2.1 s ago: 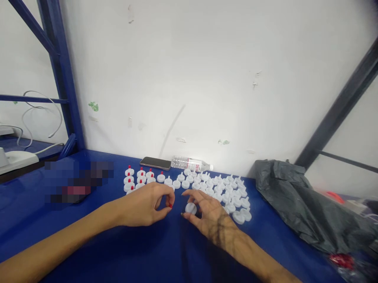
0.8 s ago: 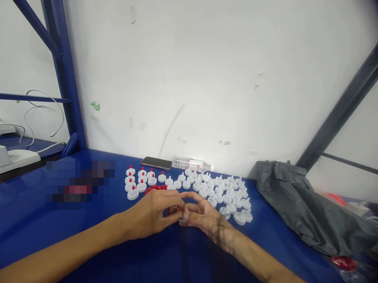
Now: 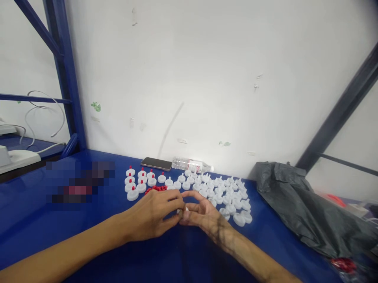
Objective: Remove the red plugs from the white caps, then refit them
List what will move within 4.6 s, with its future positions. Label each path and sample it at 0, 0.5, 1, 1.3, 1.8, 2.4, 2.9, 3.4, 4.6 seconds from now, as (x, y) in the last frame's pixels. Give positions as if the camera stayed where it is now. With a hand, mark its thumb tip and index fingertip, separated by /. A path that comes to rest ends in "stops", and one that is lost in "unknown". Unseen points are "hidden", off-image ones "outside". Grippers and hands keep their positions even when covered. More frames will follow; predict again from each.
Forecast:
white spouted cap: (185, 211) hidden hidden hidden (114, 183) stops
white spouted cap: hidden (171, 190) (171, 190) (171, 190) (171, 190) (174, 201) (183, 214) (187, 206) (185, 210)
small red plug: hidden (132, 156) (121, 168) (113, 177) stops
small red plug: hidden (148, 212) (148, 212) (148, 211) hidden hidden hidden (180, 204) hidden
left hand: (179, 214)/(183, 214) (130, 159)/(129, 162) (130, 169)/(126, 174) (152, 205)/(153, 202) (161, 195)/(159, 198) (172, 199)/(173, 201) (183, 211)/(184, 214) (182, 206)/(184, 204) (183, 223)/(188, 221)
right hand: (183, 214)/(180, 197) (184, 203)/(182, 198) (184, 203)/(182, 203) (184, 203)/(182, 203) (182, 204)/(181, 206) (181, 209)/(182, 200) (176, 222)/(176, 213) (180, 212)/(181, 200) (181, 223)/(181, 194)

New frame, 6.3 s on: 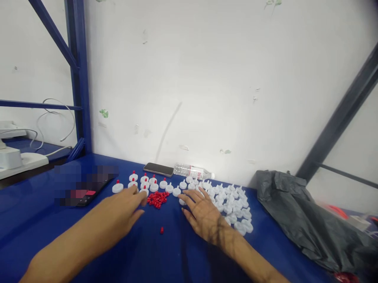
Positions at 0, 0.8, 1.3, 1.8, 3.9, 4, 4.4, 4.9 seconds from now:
white spouted cap: (183, 200) (179, 222) (179, 225) (181, 219) hidden (116, 201) stops
white spouted cap: (177, 192) (177, 192) (177, 192) (177, 192) (177, 192) (177, 192) (177, 192) (179, 204)
small red plug: (162, 230) (162, 225) hidden hidden hidden (115, 191) (115, 195) (115, 195)
right hand: (183, 210)/(176, 196) (178, 227)/(171, 216) (177, 233)/(171, 204) (179, 228)/(179, 193) (186, 212)/(180, 206) (185, 214)/(179, 207) (174, 208)/(173, 186) (178, 207)/(172, 193)

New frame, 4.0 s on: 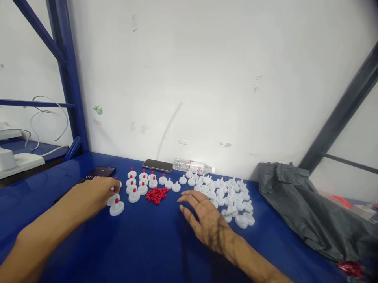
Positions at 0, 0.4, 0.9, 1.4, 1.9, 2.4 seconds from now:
white spouted cap: (176, 187) (176, 187) (179, 200) (179, 200) (179, 201) (176, 205)
left hand: (113, 190)/(115, 197) (140, 204)/(152, 199) (141, 212)/(157, 207) (144, 213)/(157, 210) (147, 213)/(155, 213) (150, 210)/(154, 214)
right hand: (184, 209)/(178, 203) (173, 204)/(172, 181) (177, 203)/(171, 189) (178, 203)/(172, 190) (178, 204)/(171, 193) (174, 210)/(169, 194)

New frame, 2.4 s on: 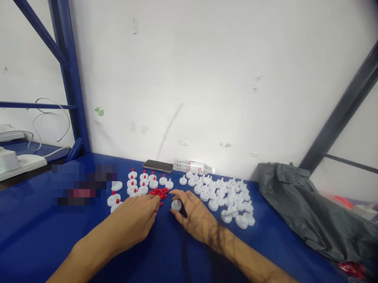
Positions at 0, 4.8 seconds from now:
white spouted cap: (177, 205) (118, 192)
left hand: (150, 210)/(154, 214) (141, 196)/(149, 194)
right hand: (175, 211)/(169, 194) (175, 211)/(168, 206)

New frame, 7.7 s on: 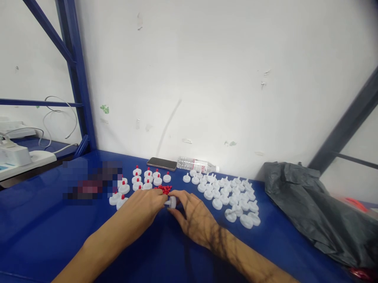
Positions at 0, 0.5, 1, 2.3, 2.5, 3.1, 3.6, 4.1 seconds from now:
white spouted cap: (172, 202) (175, 196) (177, 203) (129, 191) (129, 191) (128, 194) stops
white spouted cap: hidden hidden hidden (200, 188) (200, 188) (200, 188) (200, 188) (187, 199)
left hand: (159, 203)/(163, 206) (167, 205)/(172, 207) (164, 207)/(172, 209) (125, 186)/(130, 191) (125, 186)/(130, 191) (123, 187)/(127, 193) (149, 198)/(154, 196) (151, 204)/(158, 206)
right hand: (173, 209)/(167, 196) (170, 207)/(172, 189) (168, 213)/(173, 190) (177, 193)/(171, 192) (177, 193)/(171, 193) (180, 191)/(175, 193) (197, 188)/(196, 184) (187, 196)/(182, 187)

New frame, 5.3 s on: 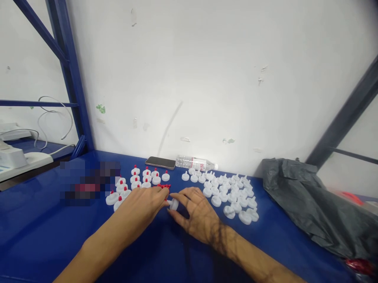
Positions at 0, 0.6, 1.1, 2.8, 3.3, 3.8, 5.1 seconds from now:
white spouted cap: (174, 204) (176, 195) (178, 200) hidden (109, 192) stops
white spouted cap: (185, 177) (185, 177) (185, 177) (185, 177) (184, 177) (184, 180) (169, 211)
small red plug: (166, 200) hidden hidden hidden (107, 187) stops
left hand: (164, 199)/(163, 202) (168, 199)/(171, 203) (169, 205)/(172, 210) (117, 178)/(121, 185) (146, 205)/(157, 190) (147, 203)/(155, 203) (159, 198)/(162, 202)
right hand: (171, 211)/(169, 196) (174, 202)/(169, 189) (170, 208)/(167, 197) (179, 195)/(173, 193) (181, 191)/(177, 174) (182, 190)/(177, 176) (164, 214)/(164, 207)

